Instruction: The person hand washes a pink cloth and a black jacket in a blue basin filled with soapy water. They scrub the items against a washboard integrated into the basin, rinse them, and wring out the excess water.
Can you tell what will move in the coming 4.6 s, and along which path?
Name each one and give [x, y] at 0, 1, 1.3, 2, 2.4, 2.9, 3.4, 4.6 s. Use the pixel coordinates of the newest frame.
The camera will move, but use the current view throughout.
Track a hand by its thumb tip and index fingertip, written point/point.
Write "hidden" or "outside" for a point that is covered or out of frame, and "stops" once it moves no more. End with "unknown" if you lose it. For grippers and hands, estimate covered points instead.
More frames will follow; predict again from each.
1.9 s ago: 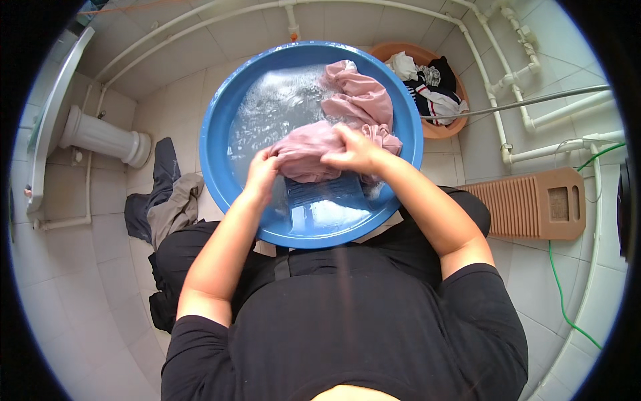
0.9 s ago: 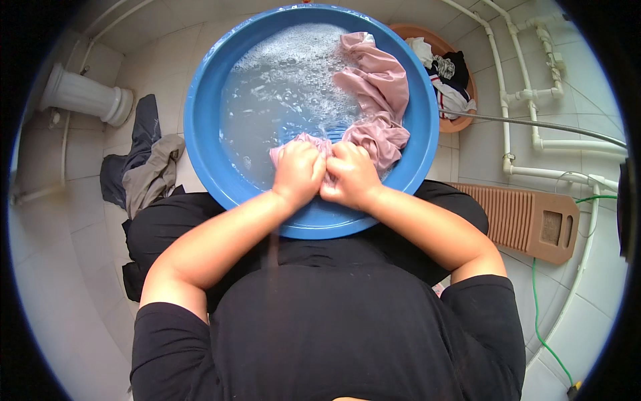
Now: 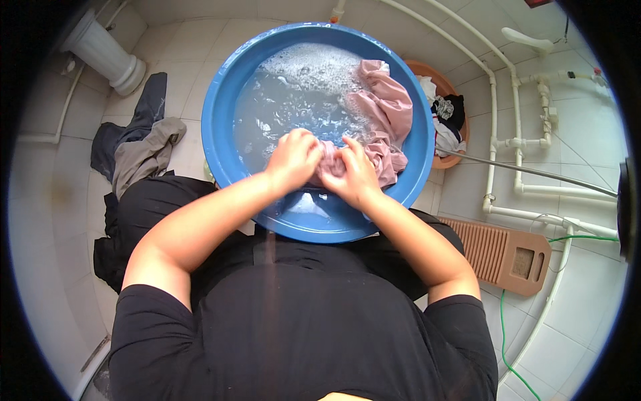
pink cloth: [369, 140] [348, 144] [339, 144] [330, 119] [332, 140] [342, 152] [336, 148] [348, 136]
left hand: [319, 149]/[315, 145] [294, 114]/[278, 122] [323, 158]/[326, 122] [297, 137]/[278, 118] [305, 109]/[314, 120] [310, 172]/[318, 157] [313, 151]/[307, 153] [309, 144]/[303, 141]
right hand: [324, 176]/[337, 155] [336, 157]/[350, 126] [343, 156]/[351, 145] [334, 125]/[338, 129] [338, 155]/[346, 148] [314, 183]/[323, 163] [315, 176]/[325, 158] [310, 163]/[317, 152]

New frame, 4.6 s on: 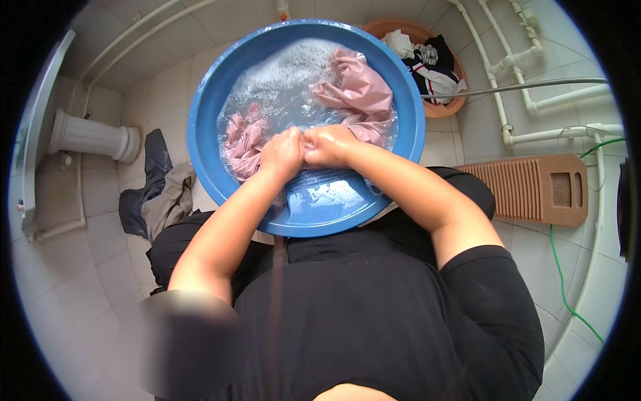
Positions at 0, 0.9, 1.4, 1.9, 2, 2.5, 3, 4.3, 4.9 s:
pink cloth: [335, 118] [320, 170] [313, 145] [320, 139] [318, 137] [267, 112] [284, 95] [281, 137] [264, 153]
left hand: [302, 140]/[297, 139] [308, 163]/[304, 161] [272, 152]/[266, 154] [314, 163]/[302, 142] [308, 157]/[301, 145] [197, 107]/[243, 67] [213, 116]/[244, 97] [291, 115]/[287, 115] [303, 138]/[299, 145]
right hand: [308, 157]/[312, 143] [318, 177]/[320, 161] [342, 119]/[342, 105] [366, 111]/[370, 112] [372, 105]/[370, 97] [315, 133]/[312, 102] [354, 60]/[327, 52] [296, 121]/[309, 109] [306, 162]/[315, 157]

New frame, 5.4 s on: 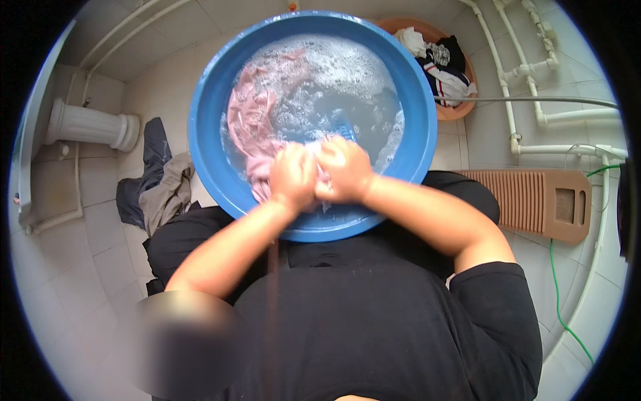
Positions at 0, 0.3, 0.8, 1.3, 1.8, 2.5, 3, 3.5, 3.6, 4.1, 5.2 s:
pink cloth: [265, 148] [281, 145] [281, 142] [282, 136] [302, 142] [287, 103] [276, 102] [289, 133] [297, 138] [307, 138] [313, 148]
left hand: [309, 152]/[307, 156] [293, 129]/[289, 129] [294, 121]/[286, 116] [286, 114]/[281, 116] [258, 165]/[260, 151] [289, 122]/[271, 99] [258, 116]/[262, 115] [224, 134]/[233, 123] [247, 161]/[249, 151] [297, 175]/[292, 167] [300, 185]/[284, 170]
right hand: [311, 177]/[317, 160] [304, 148]/[312, 132] [305, 139]/[310, 120] [299, 129]/[313, 121] [399, 93]/[391, 96] [318, 120]/[321, 91] [329, 100]/[335, 91] [380, 99]/[380, 90] [386, 110]/[385, 99] [361, 155]/[353, 133] [393, 79]/[397, 79]

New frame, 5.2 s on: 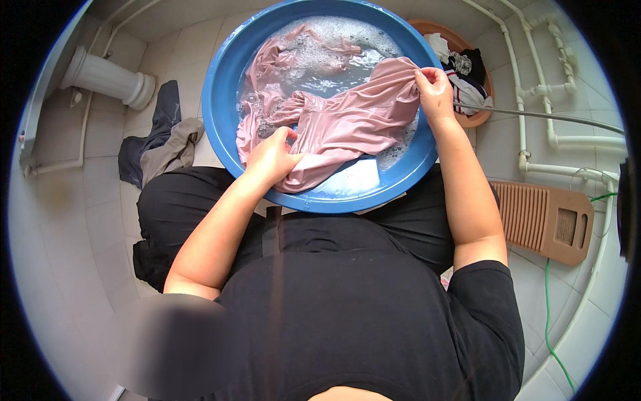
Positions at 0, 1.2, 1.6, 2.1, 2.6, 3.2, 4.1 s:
pink cloth: [325, 122] [325, 78] [320, 86] [312, 77] [315, 109] [332, 65] [322, 64]
left hand: [306, 156]/[292, 140] [332, 119]/[332, 90] [325, 104]/[319, 81] [297, 86]/[277, 75] [311, 100]/[309, 94] [290, 96]/[291, 73] [293, 93]/[299, 78]
right hand: [415, 71]/[418, 73] [353, 98]/[356, 65] [353, 92]/[362, 79] [347, 80]/[345, 66] [337, 131]/[335, 115] [394, 55]/[398, 41] [348, 94]/[349, 82]

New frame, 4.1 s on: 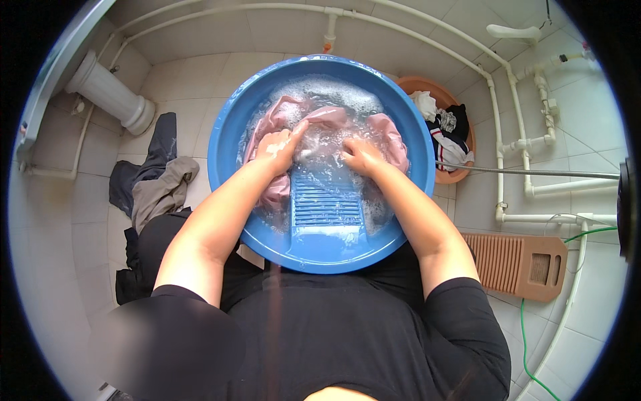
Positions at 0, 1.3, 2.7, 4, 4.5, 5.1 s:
pink cloth: [320, 125] [320, 76] [322, 162] [319, 203] [322, 188] [469, 147]
left hand: [291, 152]/[298, 137] [212, 74]/[232, 43] [283, 123]/[311, 122] [350, 177]/[341, 175] [311, 148]/[318, 148] [317, 120]/[330, 121]
right hand: [342, 157]/[344, 144] [396, 72]/[381, 66] [366, 140]/[360, 140] [323, 225]/[325, 221] [326, 226]/[332, 194] [487, 179]/[466, 159]

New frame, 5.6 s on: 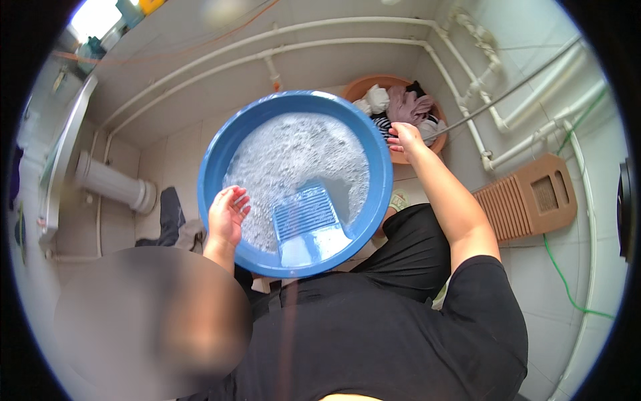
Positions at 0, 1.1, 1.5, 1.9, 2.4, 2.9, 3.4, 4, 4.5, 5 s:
black garment with white stripes: hidden [226, 310] [229, 304] [216, 307] [145, 305] [162, 242] [147, 280] [128, 286] [112, 325] [167, 352]
black jacket: hidden [174, 333] [174, 333] [174, 333] [174, 333] [174, 333] [188, 325] [220, 315] [153, 343] [116, 321]
left hand: [228, 190]/[234, 187] [236, 302]/[236, 304] [256, 293]/[236, 296] [202, 307]/[212, 300] [116, 296]/[116, 290] [207, 305]/[201, 275] [202, 318]/[196, 322] [234, 317]/[240, 321] [162, 336]/[156, 333] [102, 330]/[94, 317]
right hand: [392, 121]/[393, 121] [242, 199]/[243, 200] [236, 210]/[238, 210] [242, 213]/[244, 213] [249, 209]/[250, 210] [199, 237]/[177, 216] [172, 254]/[153, 247] [150, 254]/[134, 248] [131, 284]/[108, 276] [191, 274]/[180, 250]

